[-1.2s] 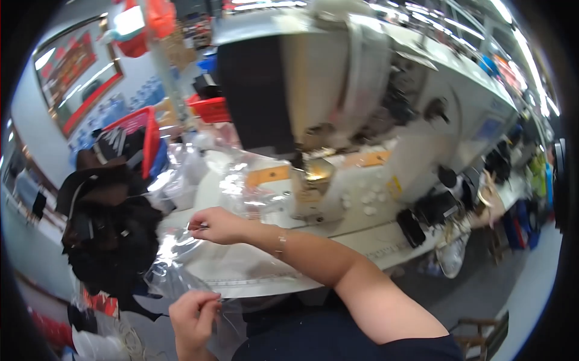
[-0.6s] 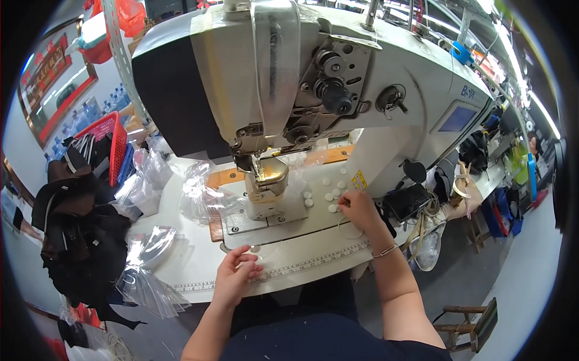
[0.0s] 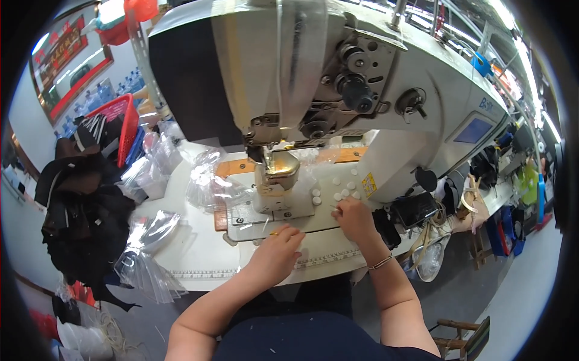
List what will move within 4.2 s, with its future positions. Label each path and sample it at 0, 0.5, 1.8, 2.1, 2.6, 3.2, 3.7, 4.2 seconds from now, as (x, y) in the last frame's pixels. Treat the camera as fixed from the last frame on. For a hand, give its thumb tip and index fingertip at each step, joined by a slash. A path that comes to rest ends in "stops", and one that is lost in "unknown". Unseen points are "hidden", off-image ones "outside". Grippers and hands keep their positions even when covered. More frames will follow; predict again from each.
thread snips: (337, 209) (361, 192) (327, 253) (323, 243) (326, 245) (286, 248) (285, 251) (288, 253)
clear plastic piece: (291, 242) (260, 231) (260, 255) (264, 248) (268, 241) (258, 244) (258, 246) (258, 249)
small white round pad: hidden hidden hidden hidden (308, 243) (264, 258) stops
left hand: (299, 251)/(302, 234) (259, 262)/(243, 242) (250, 338)/(262, 318) (256, 266)/(238, 243) (256, 266)/(234, 238) (256, 263)/(260, 253) (258, 259)/(257, 253) (258, 260)/(256, 256)
right hand: (338, 213)/(341, 214) (360, 195)/(362, 191) (316, 241)/(313, 239) (309, 242)/(306, 239) (311, 243)/(310, 241) (268, 257)/(270, 253) (267, 257)/(267, 254) (270, 261)/(266, 249)

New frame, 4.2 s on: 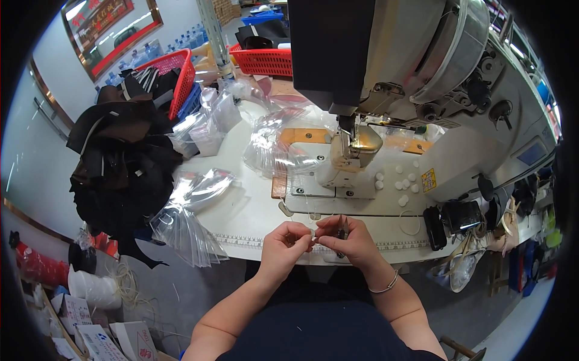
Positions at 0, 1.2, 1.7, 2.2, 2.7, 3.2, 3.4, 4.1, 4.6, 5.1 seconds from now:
thread snips: (342, 235) (338, 234) (344, 231) (347, 238) hidden hidden hidden hidden hidden (381, 204)
clear plastic piece: (309, 226) (309, 222) (310, 221) (315, 213) (335, 182) (345, 166) (349, 163) stops
small white round pad: (314, 236) (312, 231) (314, 231) (317, 223) (324, 191) hidden hidden hidden hidden hidden
left hand: (310, 237)/(308, 233) (305, 231)/(306, 230) (310, 234)/(312, 230) (313, 224)/(312, 225) (317, 187)/(315, 190) (333, 142)/(335, 138) (341, 143)/(343, 131) (338, 143)/(338, 140) (341, 144)/(342, 146) (338, 146)/(340, 149)
right hand: (322, 241)/(320, 227) (318, 237)/(322, 223) (321, 235)/(328, 222) (329, 234)/(337, 225) (370, 183)/(369, 176) (398, 157)/(386, 140) (398, 163)/(387, 144) (392, 157)/(392, 153) (382, 133)/(381, 117) (388, 176)/(380, 173)

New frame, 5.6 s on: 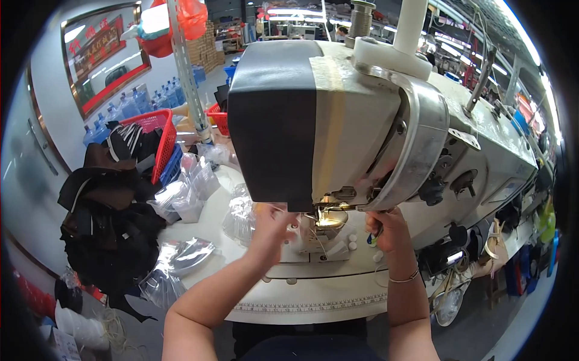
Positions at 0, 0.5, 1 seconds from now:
thread snips: (375, 234) (338, 264) hidden
left hand: (295, 209)/(292, 207) (306, 216)/(305, 204) (303, 222)/(308, 221)
right hand: (371, 207)/(372, 214) (338, 247)/(334, 233) (351, 234)/(339, 223)

